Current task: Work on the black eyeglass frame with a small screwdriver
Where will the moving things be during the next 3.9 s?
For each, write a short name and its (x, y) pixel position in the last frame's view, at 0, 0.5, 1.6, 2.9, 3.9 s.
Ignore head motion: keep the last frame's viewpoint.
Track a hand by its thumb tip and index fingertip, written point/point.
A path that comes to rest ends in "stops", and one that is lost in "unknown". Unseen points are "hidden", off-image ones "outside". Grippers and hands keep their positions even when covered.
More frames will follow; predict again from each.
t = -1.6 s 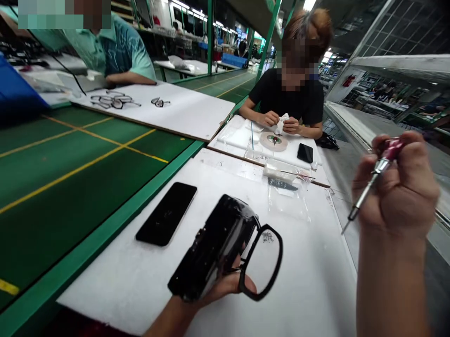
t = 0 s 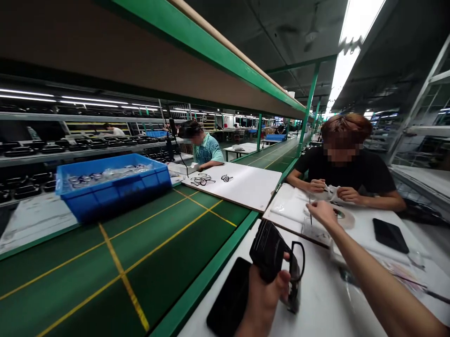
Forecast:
glossy black model car body with attached frame: (271, 251) (273, 251) (293, 271) (291, 270) (278, 257)
thin blue applicator stick: (310, 211) (375, 206) (330, 248) (354, 225) hidden
left hand: (286, 267)/(285, 256) (304, 292)/(289, 261) (333, 324)/(315, 312) (336, 329)/(316, 298) (310, 300)/(294, 296)
right hand: (305, 200)/(309, 199) (392, 199)/(378, 203) (328, 244)/(321, 250) (361, 216)/(352, 217) unknown

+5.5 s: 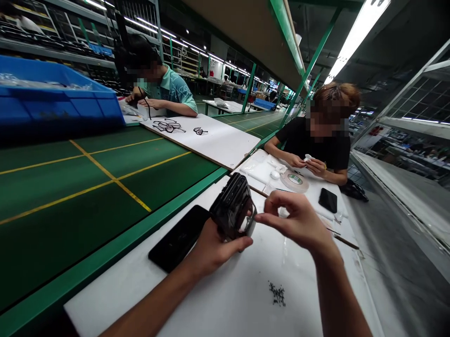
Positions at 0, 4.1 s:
glossy black model car body with attached frame: (233, 207) (228, 152)
left hand: (252, 237)/(245, 222) (175, 244)/(183, 216)

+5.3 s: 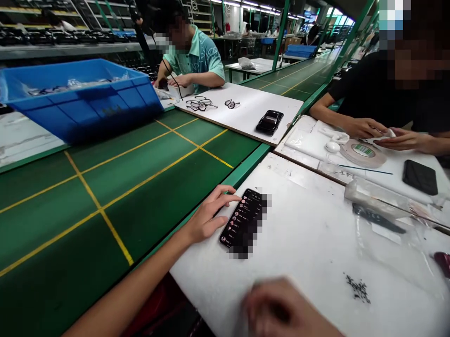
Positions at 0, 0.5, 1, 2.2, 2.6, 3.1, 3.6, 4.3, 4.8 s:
left hand: (225, 218)/(241, 202) (225, 214)/(240, 207) (234, 223)/(245, 196) (233, 233)/(245, 203) (235, 237)/(245, 203) (233, 233)/(244, 203) (235, 233)/(245, 204) (229, 214)/(239, 200) (231, 224)/(238, 199)
right hand: (252, 312)/(244, 297) (257, 231)/(260, 206) (261, 229)/(260, 207) (267, 228)/(254, 215) (267, 228)/(255, 215) (264, 232)/(251, 224) stops

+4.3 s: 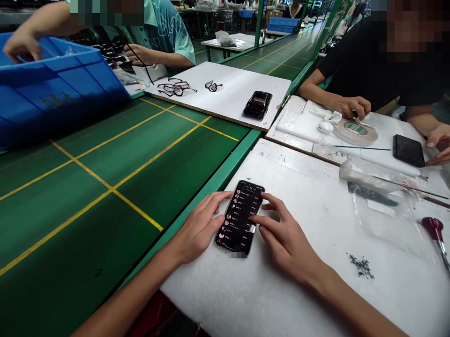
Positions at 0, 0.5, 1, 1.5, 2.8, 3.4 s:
left hand: (223, 213)/(234, 195) (227, 223)/(232, 194) (222, 229)/(234, 195) (228, 229)/(236, 196) (229, 225)/(236, 198) (229, 231)/(238, 199)
right hand: (265, 226)/(250, 219) (265, 227)/(249, 219) (267, 227)/(251, 222) (262, 236)/(249, 230) (272, 238)/(251, 223) (274, 241)/(250, 228)

